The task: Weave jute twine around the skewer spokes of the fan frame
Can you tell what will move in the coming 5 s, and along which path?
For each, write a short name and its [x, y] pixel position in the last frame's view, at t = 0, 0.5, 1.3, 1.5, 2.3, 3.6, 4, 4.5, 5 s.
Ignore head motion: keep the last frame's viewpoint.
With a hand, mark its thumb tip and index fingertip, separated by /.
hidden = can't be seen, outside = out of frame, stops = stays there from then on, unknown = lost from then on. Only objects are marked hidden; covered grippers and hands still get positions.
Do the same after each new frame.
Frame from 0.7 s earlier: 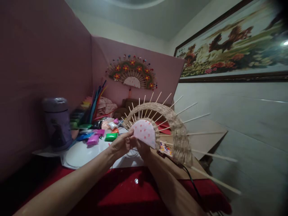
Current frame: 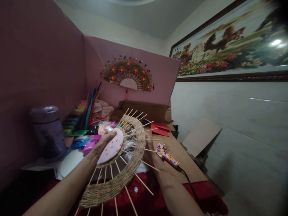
woven skewer fan frame with polka-dot center: [122, 150] [116, 149] [115, 147] [116, 147] [116, 150] [116, 150] [116, 150] [115, 150] [114, 148]
left hand: [116, 134]/[119, 135] [109, 131]/[113, 132] [108, 132]/[113, 133] [109, 132]/[114, 133] [109, 133]/[112, 131] [109, 134]/[113, 133] [110, 134]/[115, 135] [110, 134]/[115, 134] [108, 132]/[113, 132]

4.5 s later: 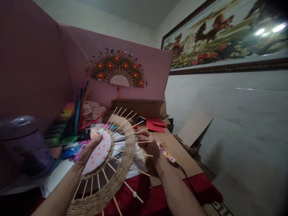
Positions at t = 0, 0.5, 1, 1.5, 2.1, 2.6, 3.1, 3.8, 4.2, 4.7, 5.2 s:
woven skewer fan frame with polka-dot center: [110, 155] [108, 154] [107, 153] [106, 152] [106, 151] [107, 151] [105, 148] [103, 145] [102, 144] [105, 145] [107, 146]
jute twine: [137, 137] [138, 134] [140, 132] [137, 135] [134, 139] [132, 141] [131, 139] [135, 134] [131, 139] [129, 143] [130, 140]
left hand: [103, 139]/[109, 138] [100, 137]/[106, 136] [97, 136]/[100, 135] [96, 136]/[101, 134] [96, 136]/[102, 134] [97, 136]/[103, 134] [94, 136]/[100, 133] [89, 134]/[94, 132] [89, 135]/[95, 131] [92, 135]/[98, 132] [95, 136]/[101, 134]
right hand: [138, 137]/[136, 135] [141, 136]/[137, 135] [146, 129]/[146, 133] [141, 134]/[141, 136] [134, 143]/[131, 139] [132, 145]/[129, 141] [134, 142]/[130, 139] [140, 134]/[141, 138] [133, 142]/[132, 144] [130, 145]/[129, 145] [129, 143]/[129, 144]

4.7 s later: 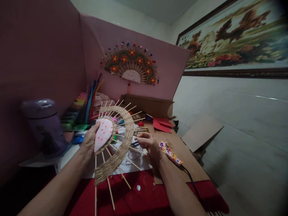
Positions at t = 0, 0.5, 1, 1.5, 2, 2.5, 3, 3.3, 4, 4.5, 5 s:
woven skewer fan frame with polka-dot center: [113, 136] [115, 137] [120, 134] [117, 126] [110, 121] [106, 119] [109, 120] [110, 122] [111, 123] [110, 121] [115, 120]
jute twine: [137, 137] [138, 135] [141, 132] [140, 132] [140, 131] [141, 131] [138, 134] [137, 136] [135, 138] [136, 135] [137, 137]
left hand: [102, 125]/[107, 123] [105, 126]/[110, 125] [107, 125]/[113, 124] [108, 125]/[112, 122] [102, 122]/[104, 119] [99, 121]/[102, 117] [101, 122]/[105, 119] [103, 122]/[109, 120] [103, 123]/[107, 120] [106, 124]/[107, 120] [112, 124]/[113, 120]
right hand: [138, 140]/[137, 140] [137, 138]/[136, 138] [139, 135]/[138, 134] [141, 132]/[140, 132] [143, 131]/[142, 133] [145, 132]/[143, 134] [141, 137]/[139, 136] [137, 140]/[135, 140] [133, 142]/[132, 141] [137, 137]/[134, 137] [138, 139]/[135, 138]

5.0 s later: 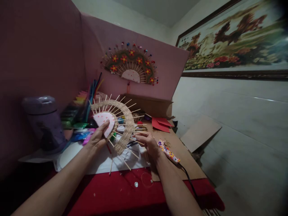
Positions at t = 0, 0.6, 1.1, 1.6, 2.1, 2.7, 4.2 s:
woven skewer fan frame with polka-dot center: [114, 119] [114, 106] [113, 93] [119, 99] [121, 99] [119, 97] [115, 95]
jute twine: [135, 135] [142, 129] [143, 126] [141, 128] [140, 129] [138, 127] [137, 128]
right hand: [136, 137]/[133, 136] [146, 131]/[142, 130] [145, 127]/[143, 126] [144, 128]/[143, 127] [139, 132]/[139, 130] [138, 129]/[137, 127] [138, 133]/[136, 131]

